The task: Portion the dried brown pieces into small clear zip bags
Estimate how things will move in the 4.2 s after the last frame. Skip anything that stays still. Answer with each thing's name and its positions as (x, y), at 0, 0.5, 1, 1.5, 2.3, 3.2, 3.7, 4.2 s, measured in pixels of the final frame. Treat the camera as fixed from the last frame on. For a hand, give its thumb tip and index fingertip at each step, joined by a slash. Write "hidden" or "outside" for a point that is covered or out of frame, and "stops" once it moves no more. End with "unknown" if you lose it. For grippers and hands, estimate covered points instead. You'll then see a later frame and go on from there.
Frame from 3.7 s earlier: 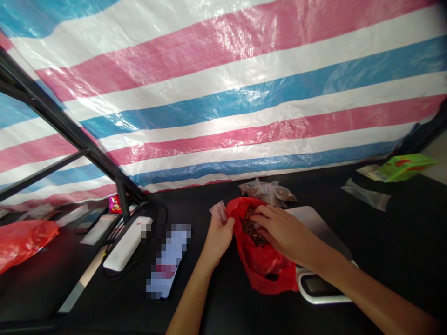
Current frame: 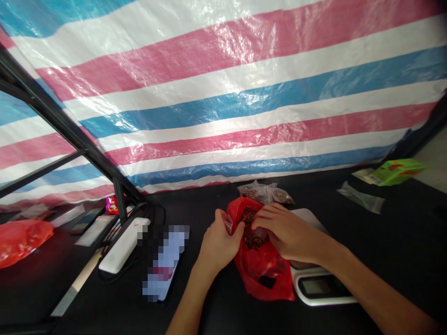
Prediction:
red plastic bag of dried pieces: (261, 256) (256, 251) (251, 246) (251, 247) (254, 253) stops
small clear measuring cup: (258, 231) (258, 227) (251, 228) (250, 227) (244, 215) (242, 222) (243, 226) (262, 219)
small clear zip bag: (228, 222) (222, 220) (217, 219) (220, 219) (225, 218) (236, 226) (237, 229) (230, 223)
right hand: (275, 233)/(255, 235) (270, 229)/(251, 227) (260, 230)/(244, 221) (257, 232)/(244, 226) (253, 223)/(245, 215) (254, 226)/(240, 221) (253, 230)/(239, 225) (261, 218)/(260, 217)

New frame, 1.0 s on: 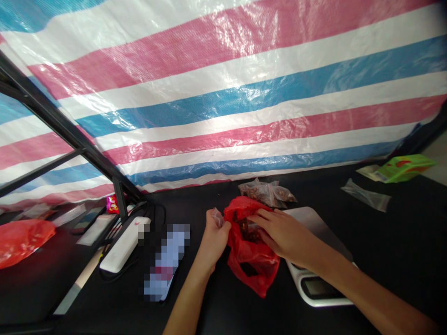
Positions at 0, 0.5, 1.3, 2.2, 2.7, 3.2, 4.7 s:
red plastic bag of dried pieces: (251, 248) (252, 249) (255, 257) (255, 257) (255, 257) (255, 257) (250, 238)
small clear measuring cup: (251, 227) (251, 227) (245, 214) (243, 222) (243, 226) (263, 218) (253, 223)
small clear zip bag: (217, 218) (220, 218) (225, 217) (236, 225) (237, 228) (230, 222) (221, 220)
left hand: (231, 221)/(221, 215) (234, 223)/(228, 216) (228, 221)/(230, 217) (241, 227)/(243, 219) (245, 228)/(243, 224) (238, 222)/(232, 220) (231, 220)/(225, 220)
right hand: (261, 229)/(245, 220) (258, 232)/(244, 225) (253, 223)/(246, 214) (255, 226)/(241, 221) (254, 229)/(240, 225) (262, 217)/(261, 216) (258, 223)/(251, 222)

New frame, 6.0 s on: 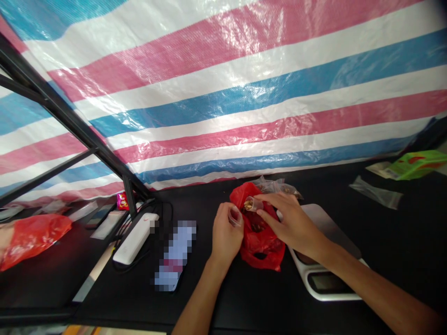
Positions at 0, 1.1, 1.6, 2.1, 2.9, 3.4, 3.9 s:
small clear measuring cup: (253, 205) (259, 213) (258, 222) (256, 215) (251, 206) (253, 222) (255, 215)
small clear zip bag: (235, 217) (231, 217) (231, 220) (230, 219) (241, 221) (237, 221) (287, 207)
left hand: (237, 213)/(238, 214) (236, 218)/(235, 218) (241, 218)/(236, 218) (240, 219)/(235, 218) (245, 217)/(245, 216) (245, 221)/(238, 213) (256, 225)/(248, 203)
right hand: (258, 210)/(252, 200) (268, 213)/(256, 211) (265, 224)/(252, 217) (259, 221)/(252, 215) (263, 213)/(249, 202) (253, 237)/(242, 228) (290, 191)/(289, 192)

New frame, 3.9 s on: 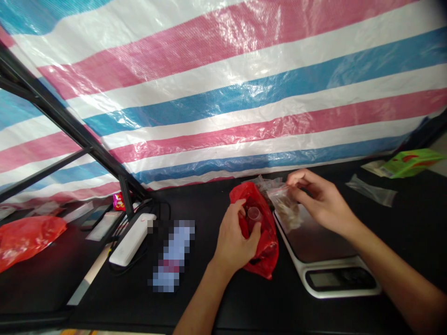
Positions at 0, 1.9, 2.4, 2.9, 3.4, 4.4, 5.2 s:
red plastic bag of dried pieces: (261, 238) (261, 238) (261, 238) (261, 238) (252, 242) (259, 246) (253, 255)
small clear measuring cup: (254, 214) (254, 215) (254, 214) (253, 216) (258, 221) (257, 226) (253, 223)
small clear zip bag: (286, 206) (279, 212) (244, 215) (225, 211) (230, 213) (230, 213) (237, 216)
left hand: (255, 224)/(247, 202) (253, 222)/(250, 208) (244, 213)/(244, 204) (234, 212)/(226, 211) (240, 221)/(232, 207) (244, 221)/(239, 204) (245, 219)/(242, 211)
right hand: (288, 190)/(288, 191) (276, 216)/(271, 197) (258, 223)/(248, 205) (264, 223)/(258, 220) (261, 226)/(251, 217) (261, 226)/(253, 223) (253, 223)/(250, 219)

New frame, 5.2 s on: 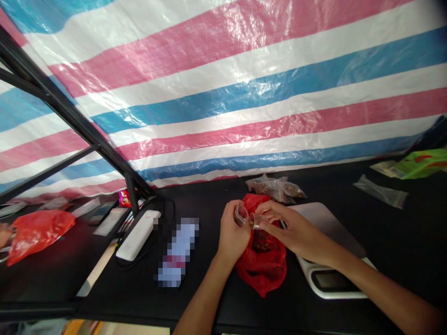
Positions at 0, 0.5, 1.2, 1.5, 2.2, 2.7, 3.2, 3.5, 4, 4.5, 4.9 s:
small clear measuring cup: (258, 221) (255, 213) (260, 202) (262, 227) (261, 225) stops
small clear zip bag: (241, 215) (248, 220) (224, 211) (227, 216) (264, 205) (312, 221) (315, 222) (308, 218) (306, 219) (284, 194) (272, 197)
left hand: (250, 217)/(246, 210) (257, 220)/(258, 211) (238, 201)/(229, 202) (238, 204)/(227, 204) (260, 225)/(248, 199) (230, 214)/(229, 198) (227, 209)/(225, 198) (225, 209)/(222, 199) (224, 210)/(222, 199) (261, 208)/(261, 198) (267, 203)/(270, 200)
right hand: (259, 222)/(255, 217) (263, 218)/(257, 212) (271, 210)/(266, 198) (270, 225)/(255, 223) (283, 204)/(283, 205) (293, 201)/(288, 202) (303, 206)/(299, 202) (308, 229)/(294, 203) (309, 237)/(293, 207) (288, 208)/(282, 178) (278, 208)/(275, 181)

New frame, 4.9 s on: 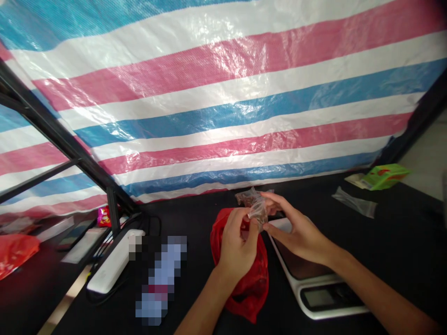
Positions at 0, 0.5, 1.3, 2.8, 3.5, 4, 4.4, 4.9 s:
small clear zip bag: (258, 213) (256, 226) (254, 226) (259, 230) (279, 209) (292, 194) stops
small clear zip bag: (354, 202) (354, 202) (354, 202) (354, 202) (354, 202) (315, 210) (276, 217) (269, 223)
left hand: (254, 219)/(258, 216) (251, 223)/(258, 218) (247, 219)/(253, 220) (257, 225)/(259, 230) (237, 224)/(247, 226) (241, 226)/(252, 235) (257, 227)/(259, 219) (256, 228)/(257, 220)
right hand: (265, 224)/(261, 196) (264, 217)/(266, 220) (262, 215)/(261, 218) (261, 223)/(260, 228) (295, 186)/(293, 184) unknown

